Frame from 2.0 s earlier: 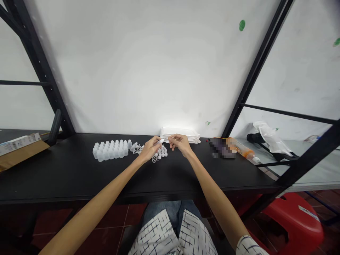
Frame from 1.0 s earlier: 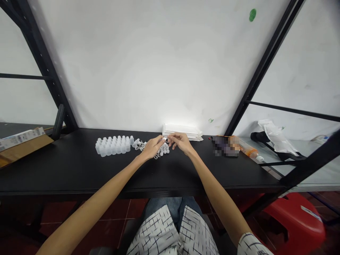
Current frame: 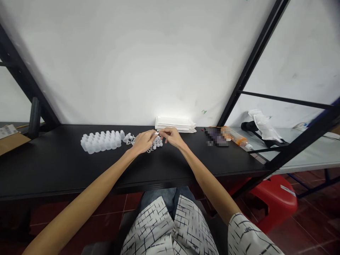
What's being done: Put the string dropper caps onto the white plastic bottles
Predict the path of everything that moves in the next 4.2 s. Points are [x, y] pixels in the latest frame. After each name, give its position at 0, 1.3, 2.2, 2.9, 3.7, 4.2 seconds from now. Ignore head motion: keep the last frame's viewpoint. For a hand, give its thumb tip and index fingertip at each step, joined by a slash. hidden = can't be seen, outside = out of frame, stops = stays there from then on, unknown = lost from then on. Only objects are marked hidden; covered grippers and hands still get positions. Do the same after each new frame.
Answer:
small white plastic bottle: [156, 135] [158, 131] [184, 126] [172, 134] [172, 134] hidden
small white plastic bottle: hidden hidden hidden hidden [116, 139] [127, 146]
left hand: [157, 134]/[157, 136] [157, 133]/[158, 131] [152, 128]/[153, 128] [124, 122]/[124, 123] [123, 139]/[120, 139] [130, 140]/[127, 141]
right hand: [159, 132]/[158, 135] [163, 128]/[162, 129] [182, 124]/[183, 123] [173, 133]/[173, 127] [171, 127]/[173, 123] [153, 142]/[154, 143]

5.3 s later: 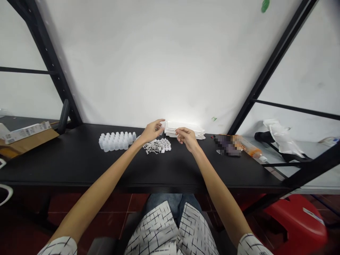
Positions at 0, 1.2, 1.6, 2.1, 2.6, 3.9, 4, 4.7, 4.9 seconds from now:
small white plastic bottle: [163, 125] [169, 139] stops
left hand: [165, 128]/[165, 121] [170, 140]/[172, 135] [171, 140]/[172, 137] [171, 139]/[172, 137] [171, 138]/[173, 135] [170, 137]/[170, 141] [170, 138]/[171, 142] [171, 139]/[171, 135] [171, 138]/[172, 137]
right hand: [177, 130]/[177, 132] [172, 136]/[172, 138] [172, 137]/[171, 138] [172, 139]/[171, 139] [171, 139]/[171, 139] [171, 140]/[171, 139] [171, 141]/[171, 139] [172, 138]/[173, 137] [172, 138]/[172, 134]

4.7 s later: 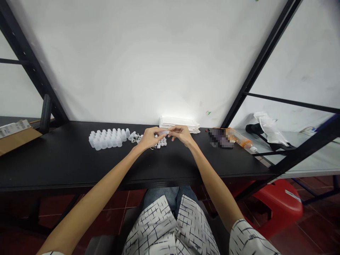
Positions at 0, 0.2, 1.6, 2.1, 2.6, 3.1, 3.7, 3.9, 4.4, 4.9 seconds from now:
small white plastic bottle: [165, 133] [165, 132] [165, 132] [163, 132] [163, 134] [163, 135] [157, 127] [157, 127] [159, 129] [163, 134]
white string dropper cap: hidden hidden hidden hidden hidden hidden hidden [162, 139] [164, 136] [169, 130]
left hand: [167, 134]/[167, 130] [166, 133]/[167, 132] [166, 133]/[168, 130] [165, 133]/[166, 130] [165, 135]/[166, 132] [164, 135]/[166, 131] [159, 126]/[161, 122] [157, 126]/[162, 121] [162, 131]/[163, 126] [166, 138]/[164, 132]
right hand: [168, 133]/[168, 132] [168, 133]/[167, 129] [168, 132]/[169, 132] [166, 134]/[165, 134] [166, 134]/[166, 136] [165, 133]/[166, 136] [165, 137]/[165, 138] [162, 141]/[161, 141] [165, 137]/[165, 139] [171, 127]/[172, 129]

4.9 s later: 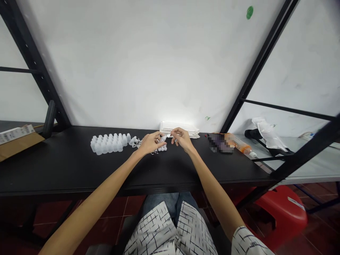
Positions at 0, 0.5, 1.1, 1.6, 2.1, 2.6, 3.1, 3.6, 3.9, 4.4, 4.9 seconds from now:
left hand: [167, 142]/[165, 137] [169, 144]/[165, 142] [168, 141]/[165, 141] [166, 138]/[165, 142] [166, 141]/[166, 138] [167, 141]/[166, 138] [166, 139]/[167, 134] [165, 136]/[166, 136] stops
right hand: [171, 132]/[172, 134] [169, 135]/[170, 135] [169, 138]/[168, 136] [168, 138]/[167, 136] [167, 136]/[168, 140] [167, 134]/[170, 142] [167, 134]/[167, 137] [167, 135]/[166, 139] [165, 139]/[166, 141] [164, 136]/[167, 144] [163, 137]/[167, 145]

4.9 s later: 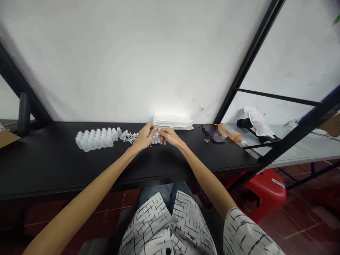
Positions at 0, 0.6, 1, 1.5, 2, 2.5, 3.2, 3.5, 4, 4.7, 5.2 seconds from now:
right hand: [155, 130]/[159, 138] [155, 130]/[159, 136] [155, 130]/[158, 133] [156, 129]/[161, 136] [156, 131]/[158, 135] [155, 131]/[158, 133] [157, 127]/[159, 131] [162, 124]/[161, 124] [161, 128]/[160, 129] [158, 130]/[160, 132] [160, 127]/[161, 129]

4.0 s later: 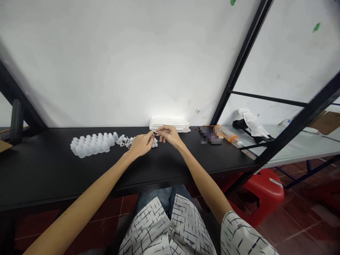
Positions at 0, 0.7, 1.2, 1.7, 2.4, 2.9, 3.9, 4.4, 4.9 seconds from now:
small white plastic bottle: [154, 136] [153, 136] [153, 133] [154, 133] [153, 133] [153, 133] [153, 134] [154, 133] [182, 126]
white string dropper cap: [156, 134] [155, 134] [156, 132] [156, 131] [155, 132] [155, 132] [154, 133] [155, 132] [180, 126]
left hand: [153, 137]/[153, 139] [153, 137]/[153, 138] [154, 133]/[155, 131] [154, 132]/[154, 137] [154, 133]/[153, 138] [154, 132]/[153, 138] [154, 133]/[151, 139] [155, 133]/[155, 135] [151, 135]/[150, 137]
right hand: [157, 132]/[157, 132] [155, 134]/[157, 135] [156, 131]/[158, 132] [159, 129]/[160, 131] [158, 129]/[159, 131] [158, 128]/[159, 131] [155, 131]/[157, 134] [156, 131]/[157, 133] [181, 124]/[179, 124]

